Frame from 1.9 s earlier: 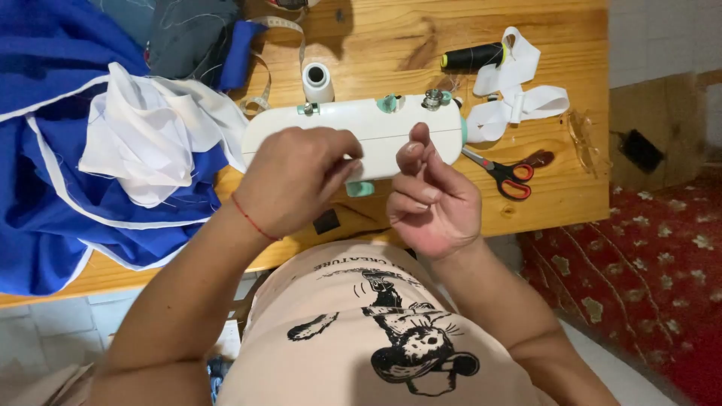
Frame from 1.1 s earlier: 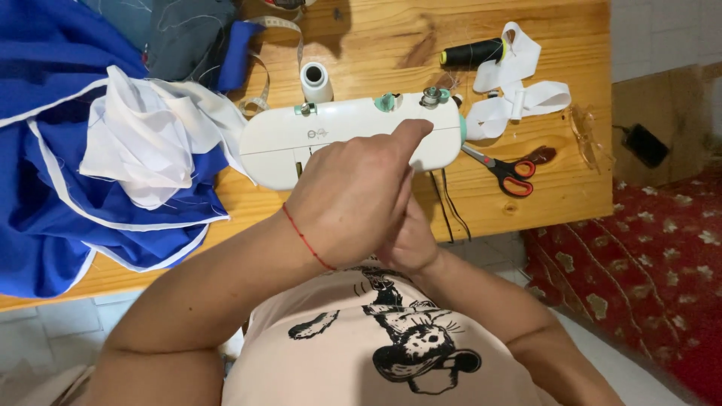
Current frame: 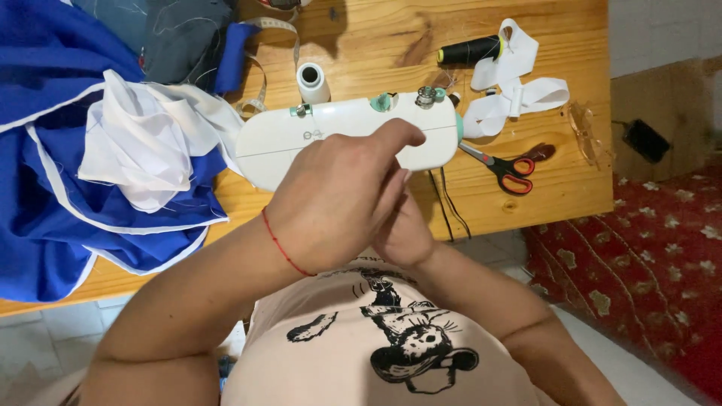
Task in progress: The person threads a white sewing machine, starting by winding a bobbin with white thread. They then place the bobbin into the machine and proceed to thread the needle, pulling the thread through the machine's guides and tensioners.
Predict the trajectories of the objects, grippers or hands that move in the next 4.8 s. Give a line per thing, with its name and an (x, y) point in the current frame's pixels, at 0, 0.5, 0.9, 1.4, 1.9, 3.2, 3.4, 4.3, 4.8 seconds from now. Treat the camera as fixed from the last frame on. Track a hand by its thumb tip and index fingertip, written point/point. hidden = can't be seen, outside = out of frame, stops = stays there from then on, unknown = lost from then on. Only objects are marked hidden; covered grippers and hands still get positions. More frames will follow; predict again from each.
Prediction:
white thread strand: (369, 147) (378, 157) (376, 168) (369, 160) (362, 154) (394, 155) (396, 152) (383, 134) (412, 121)
left hand: (398, 175)/(412, 141) (332, 162)/(332, 169) (346, 186)/(341, 189) (392, 163)/(412, 116) (315, 168)/(308, 167) (397, 114)/(391, 125) (395, 116)/(386, 125) (361, 141)/(359, 134) (224, 189)/(214, 199)
right hand: (357, 190)/(347, 166) (431, 155)/(424, 162) (422, 154)/(411, 133) (359, 191)/(360, 182) (438, 139)/(433, 139) (403, 177)/(390, 175) (404, 176)/(392, 174) (399, 129)/(398, 126) (417, 122)/(416, 122)

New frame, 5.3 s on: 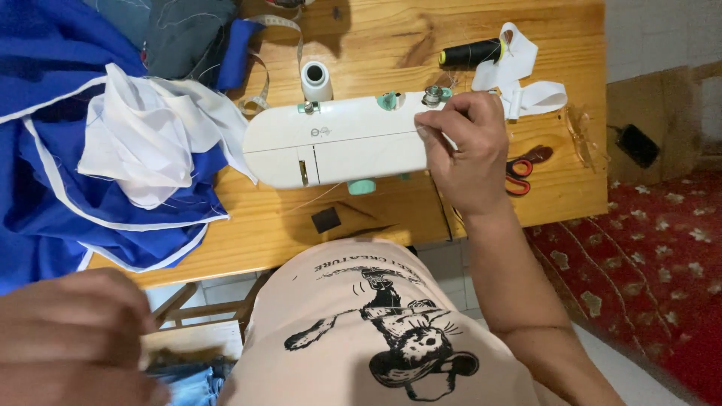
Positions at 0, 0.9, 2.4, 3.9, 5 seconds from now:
small metal bobbin: (432, 95) (432, 95) (432, 95) (428, 79) (424, 82)
white thread strand: (322, 195) (400, 209) (343, 163) hidden hidden
left hand: (169, 396)/(150, 391) (367, 327)/(367, 323) (336, 159)/(335, 166) (337, 127)/(338, 134) (336, 126)/(337, 132)
right hand: (420, 120)/(420, 121) (415, 150)/(405, 149) (440, 183)/(440, 169) (424, 94)/(433, 52) (415, 97)/(421, 77)

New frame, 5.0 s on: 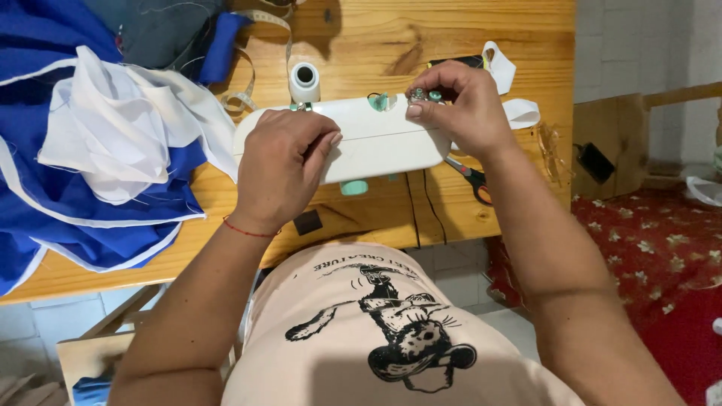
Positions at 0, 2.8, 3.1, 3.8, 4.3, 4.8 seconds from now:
small metal bobbin: (417, 96) outside (434, 165) (330, 209) (297, 280) (266, 313)
white thread strand: hidden (136, 53) hidden hidden hidden (275, 246)
right hand: (408, 109)/(414, 91) outside (458, 150)/(414, 159) (377, 193)/(358, 206) (328, 269)/(323, 258) (268, 246)/(277, 239)

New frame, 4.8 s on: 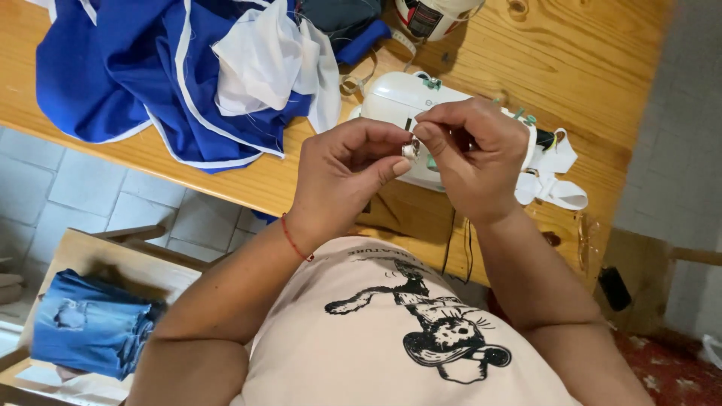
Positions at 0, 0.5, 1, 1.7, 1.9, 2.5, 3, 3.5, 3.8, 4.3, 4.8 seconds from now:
small metal bobbin: (411, 148) (315, 85) (258, 57) (251, 70) (262, 69) (312, 132) (350, 124) (388, 171) (387, 173) (348, 148) (327, 117)
white thread strand: (415, 126) (307, 103) (289, 89) (261, 70) (338, 83) (382, 96) (421, 107) hidden hidden hidden (392, 100)
left hand: (411, 158)/(410, 131) (314, 92)/(313, 66) (258, 67)/(253, 44) (249, 81)/(246, 58) (259, 81)/(255, 60) (305, 139)/(304, 121) (349, 140)/(344, 125) (380, 179)/(379, 164) (379, 180)/(380, 162) (341, 159)/(343, 143) (316, 140)/(325, 120)
right hand: (416, 118)/(421, 120) (312, 112)/(309, 114) (271, 69)/(271, 72) (260, 61)/(260, 67) (245, 85)/(244, 93) (323, 102)/(316, 110) (363, 135)/(358, 147) (394, 142)/(391, 154) (393, 139)/(387, 152) (353, 140)/(346, 144) (334, 134)/(334, 148)

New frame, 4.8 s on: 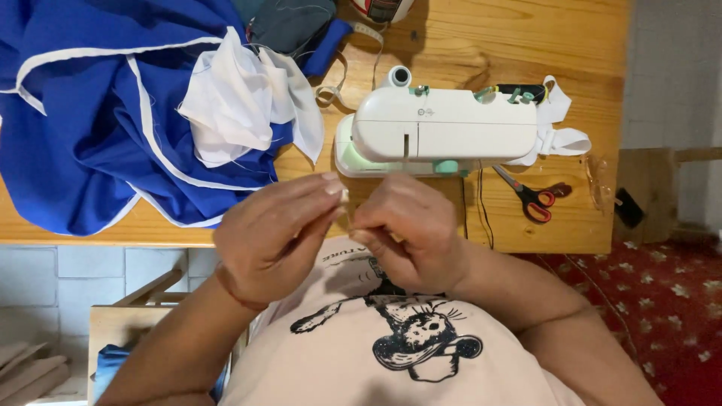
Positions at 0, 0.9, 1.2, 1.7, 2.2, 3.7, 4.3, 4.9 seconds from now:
small metal bobbin: (343, 196) (361, 245) (346, 221) (364, 190) (371, 205) (390, 200) (382, 168) (407, 191)
left hand: (337, 219)/(344, 203) (342, 262)/(349, 234) (338, 245)/(346, 223) (361, 199)/(361, 190) (362, 208)/(362, 200) (361, 205)/(377, 194) (377, 192)/(387, 178) (381, 196)/(391, 188)
right hand: (360, 220)/(359, 225) (361, 201)/(359, 213) (358, 208)/(353, 217) (360, 176)/(361, 184) (367, 179)/(364, 185) (398, 182)/(390, 197) (404, 178)/(397, 193) (413, 157)/(414, 178)

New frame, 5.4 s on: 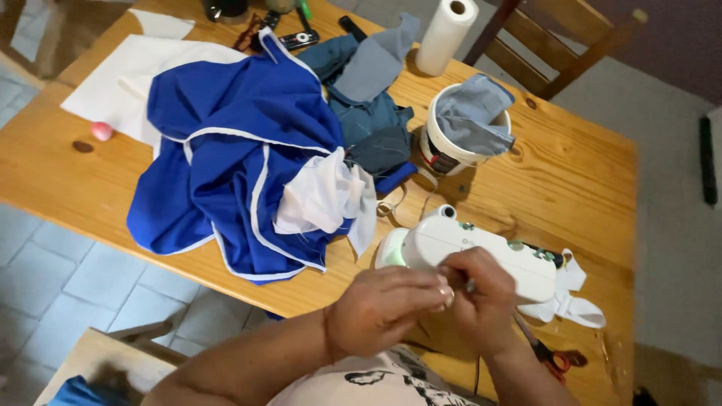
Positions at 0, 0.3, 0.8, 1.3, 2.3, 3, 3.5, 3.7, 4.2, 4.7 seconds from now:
small metal bobbin: (449, 299) (431, 265) (439, 265) (439, 265) (449, 264) (441, 264) (443, 275) (447, 272) (454, 269) (450, 276)
left hand: (425, 298)/(440, 287) (416, 288)/(441, 277) (420, 277)/(443, 270) (426, 279)/(442, 269) (438, 268)/(451, 266) (434, 270)/(448, 266) (432, 283)/(447, 280) (436, 286)/(453, 280) (448, 289)/(457, 277) (440, 294)/(453, 281)
right hand: (447, 274)/(441, 280) (429, 274)/(432, 282) (445, 284)/(440, 292) (444, 283)/(441, 293) (444, 274)/(442, 281) (442, 276)/(442, 285) (440, 291)/(440, 299) (443, 285)/(448, 298) (455, 281)/(459, 292) (453, 292)/(447, 297)

